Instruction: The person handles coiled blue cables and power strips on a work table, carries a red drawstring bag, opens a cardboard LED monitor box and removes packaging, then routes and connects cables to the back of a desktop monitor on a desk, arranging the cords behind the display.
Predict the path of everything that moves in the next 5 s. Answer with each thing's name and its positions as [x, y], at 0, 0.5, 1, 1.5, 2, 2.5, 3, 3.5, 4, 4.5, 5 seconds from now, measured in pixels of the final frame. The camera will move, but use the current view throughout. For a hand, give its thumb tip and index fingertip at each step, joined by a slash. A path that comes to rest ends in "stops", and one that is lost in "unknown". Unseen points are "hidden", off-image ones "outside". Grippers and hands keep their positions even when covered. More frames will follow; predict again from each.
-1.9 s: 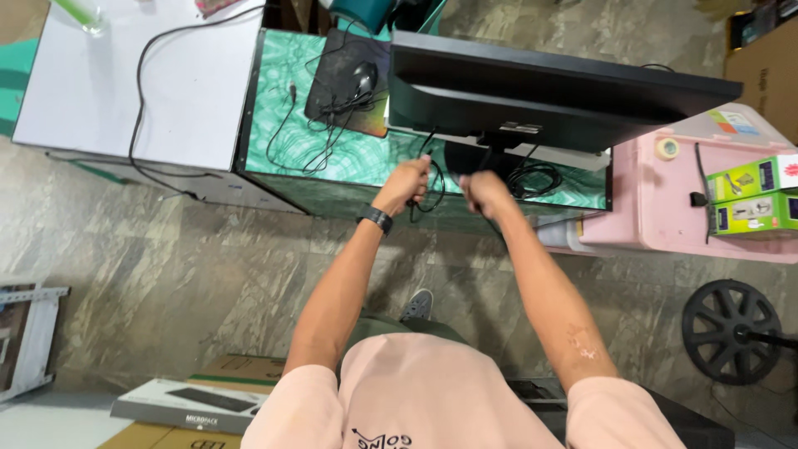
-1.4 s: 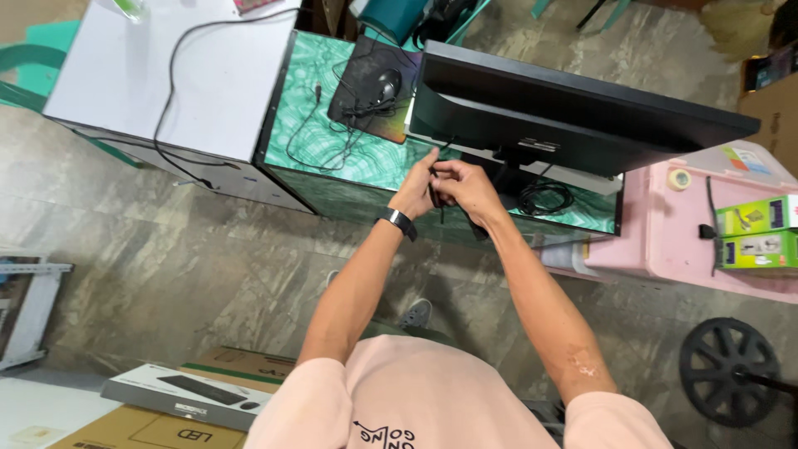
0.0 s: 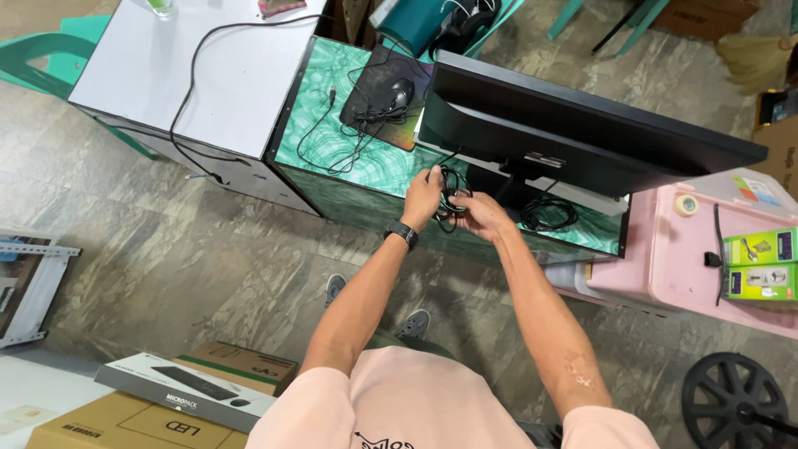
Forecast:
bundled black cable: [449, 197] [448, 194] [446, 188] [436, 188] [438, 183] [440, 172] [442, 173] [436, 173] [427, 176] stops
left hand: [438, 164]/[440, 179] [443, 166]/[442, 170] [445, 175]/[437, 171] [444, 174]/[438, 178] [450, 181]/[442, 175] [426, 143]/[430, 155] [431, 161]/[435, 173] [419, 157]/[426, 169] [331, 146]/[337, 148] [217, 129]/[217, 128] [215, 89]/[211, 85]
right hand: [446, 195]/[444, 197] [448, 194]/[456, 175] [451, 188]/[454, 170] [450, 175]/[449, 171] [449, 181]/[449, 164] [441, 184]/[444, 165] [451, 179]/[454, 157] [433, 187]/[440, 169] [341, 160]/[338, 148] [239, 143]/[242, 134] [222, 78]/[226, 71]

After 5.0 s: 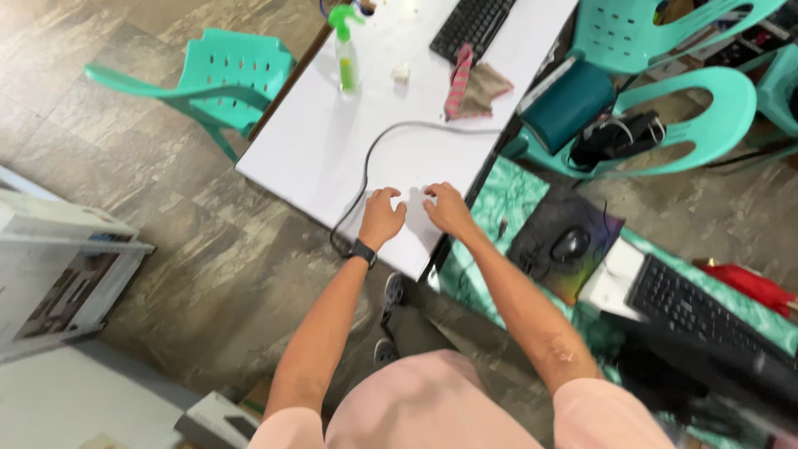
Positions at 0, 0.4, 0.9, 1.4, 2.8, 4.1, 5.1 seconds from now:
long black power cord: [372, 147] [372, 147] [440, 134] [403, 127] [503, 179] [543, 173] [504, 190]
small white plug adapter: [400, 75] [400, 75] [452, 83] [506, 91] stops
left hand: [404, 202]/[398, 193] [411, 140]/[406, 120] [421, 102]/[421, 87] [474, 129]/[478, 100] [519, 124]/[519, 135] [497, 162]/[499, 168] [524, 152]/[534, 152]
right hand: [420, 198]/[422, 188] [438, 162]/[444, 147] [480, 136]/[482, 131] [499, 88]/[513, 78] [495, 158]/[486, 165] [590, 137]/[553, 153] [552, 207]/[547, 206]

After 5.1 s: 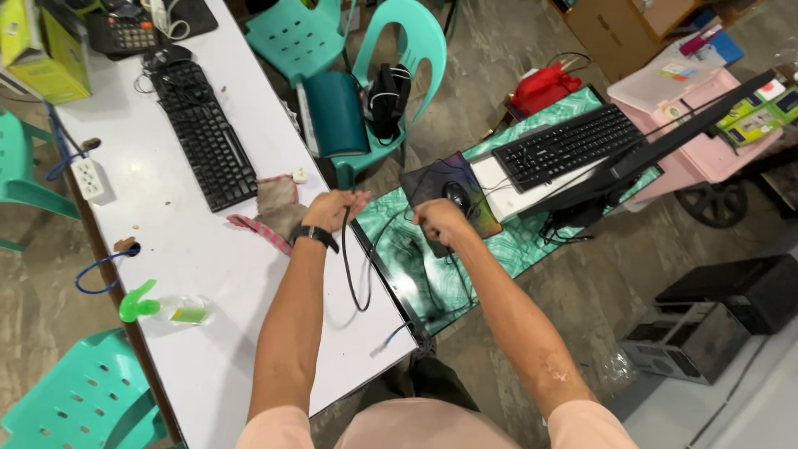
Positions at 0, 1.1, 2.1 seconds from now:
long black power cord: [380, 237] [368, 234] [374, 205]
left hand: [356, 197]/[361, 189] [327, 177]/[337, 179] [357, 185]/[370, 192]
right hand: [415, 206]/[411, 207] [403, 244]/[421, 258] [367, 184]/[361, 164]

